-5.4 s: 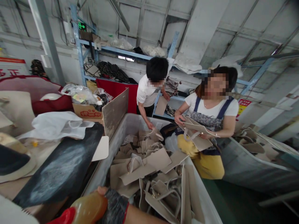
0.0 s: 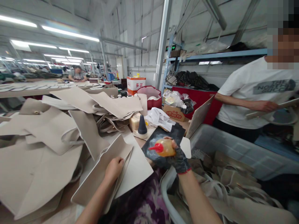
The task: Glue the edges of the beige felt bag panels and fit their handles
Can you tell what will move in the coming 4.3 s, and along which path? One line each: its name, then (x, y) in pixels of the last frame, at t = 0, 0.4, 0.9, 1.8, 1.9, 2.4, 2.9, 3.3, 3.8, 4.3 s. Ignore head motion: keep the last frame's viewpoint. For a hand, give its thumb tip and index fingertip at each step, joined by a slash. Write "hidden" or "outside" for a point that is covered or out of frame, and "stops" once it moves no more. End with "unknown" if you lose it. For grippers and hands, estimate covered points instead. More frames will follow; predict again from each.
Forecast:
amber glue bottle with red nozzle: (164, 147) (149, 151) (146, 149) (147, 149) (145, 150) (144, 158) (143, 170) (140, 181) (143, 164) (146, 153)
left hand: (123, 160)/(124, 163) (122, 160)/(124, 164) (123, 160)/(124, 163) (124, 160)/(125, 163) (124, 160)/(124, 163) (124, 160)/(125, 163) (124, 161)/(125, 163) (124, 161)/(125, 163) (125, 161)/(125, 163) (126, 166)/(130, 163)
right hand: (168, 140)/(162, 140) (154, 146)/(155, 145) (147, 145)/(148, 142) (149, 145)/(150, 142) (148, 146)/(149, 143) (147, 153)/(148, 150) (146, 163)/(147, 160) (145, 173)/(146, 168) unknown

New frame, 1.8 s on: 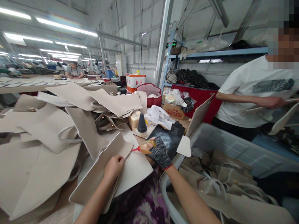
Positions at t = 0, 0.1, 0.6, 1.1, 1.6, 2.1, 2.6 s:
amber glue bottle with red nozzle: (147, 147) (146, 149) (144, 157) (143, 170) (140, 180) (144, 163) (146, 151)
left hand: (123, 159)/(124, 162) (123, 159)/(124, 162) (123, 159)/(124, 162) (124, 160)/(125, 161) (124, 160)/(125, 162) (125, 160)/(125, 162) (126, 165)/(129, 162)
right hand: (149, 144)/(151, 140) (149, 144)/(150, 142) (147, 152)/(148, 149) (147, 163)/(147, 159) (145, 172)/(146, 168) unknown

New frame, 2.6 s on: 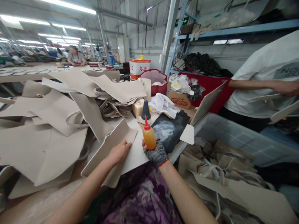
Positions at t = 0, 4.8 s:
amber glue bottle with red nozzle: (149, 137) (167, 136)
beige felt bag panel: (111, 151) (119, 87)
right hand: (153, 136)/(146, 137) (177, 132)/(176, 131)

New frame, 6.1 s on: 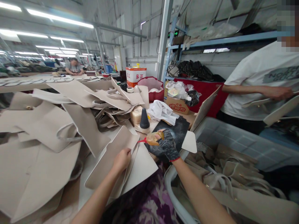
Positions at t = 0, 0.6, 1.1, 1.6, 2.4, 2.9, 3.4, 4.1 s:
amber glue bottle with red nozzle: (153, 138) (154, 138) (154, 145) (153, 154) (151, 173) (164, 158) (158, 153) (153, 148)
beige felt bag panel: (112, 158) (113, 158) (113, 159) (114, 158) (115, 158) (115, 159) (119, 158) (116, 163)
left hand: (129, 153)/(132, 153) (131, 152)/(133, 153) (131, 153)/(133, 153) (132, 153)/(133, 154) (132, 154)/(133, 153) (132, 156)/(135, 156) (132, 160)/(141, 147) (123, 181)/(135, 165)
right hand: (157, 135)/(159, 133) (157, 134)/(158, 132) (157, 139)/(158, 137) (156, 147)/(158, 145) (155, 163)/(156, 160) (169, 151)/(163, 158) unknown

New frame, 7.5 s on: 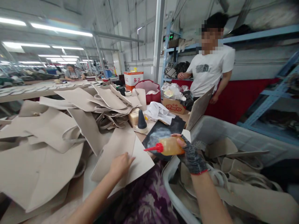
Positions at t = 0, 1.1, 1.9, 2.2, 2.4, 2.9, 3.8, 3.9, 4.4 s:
amber glue bottle with red nozzle: (169, 147) (152, 138) (146, 134) (147, 136) (146, 138) (147, 144) (144, 158) (144, 160) (151, 146)
left hand: (133, 159)/(127, 159) (126, 151)/(128, 150) stops
right hand: (176, 139)/(174, 137) (155, 131)/(158, 131) (148, 129)/(150, 129) (148, 131)/(150, 130) (148, 132)/(151, 131) (148, 137)/(150, 136) (147, 150)/(149, 148) (147, 152)/(149, 150) (153, 140)/(155, 140)

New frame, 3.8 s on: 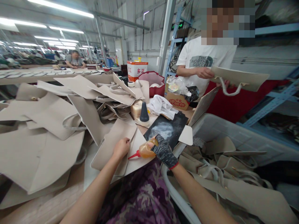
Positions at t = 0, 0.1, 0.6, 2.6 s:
amber glue bottle with red nozzle: (147, 150) (147, 152) (153, 139) (149, 139)
left hand: (130, 141)/(129, 141) (130, 141)/(129, 141) (129, 142)/(129, 141) (131, 142)/(136, 132)
right hand: (150, 143)/(152, 140) (149, 145)/(151, 142) (156, 133)/(157, 133) (152, 138)/(145, 139)

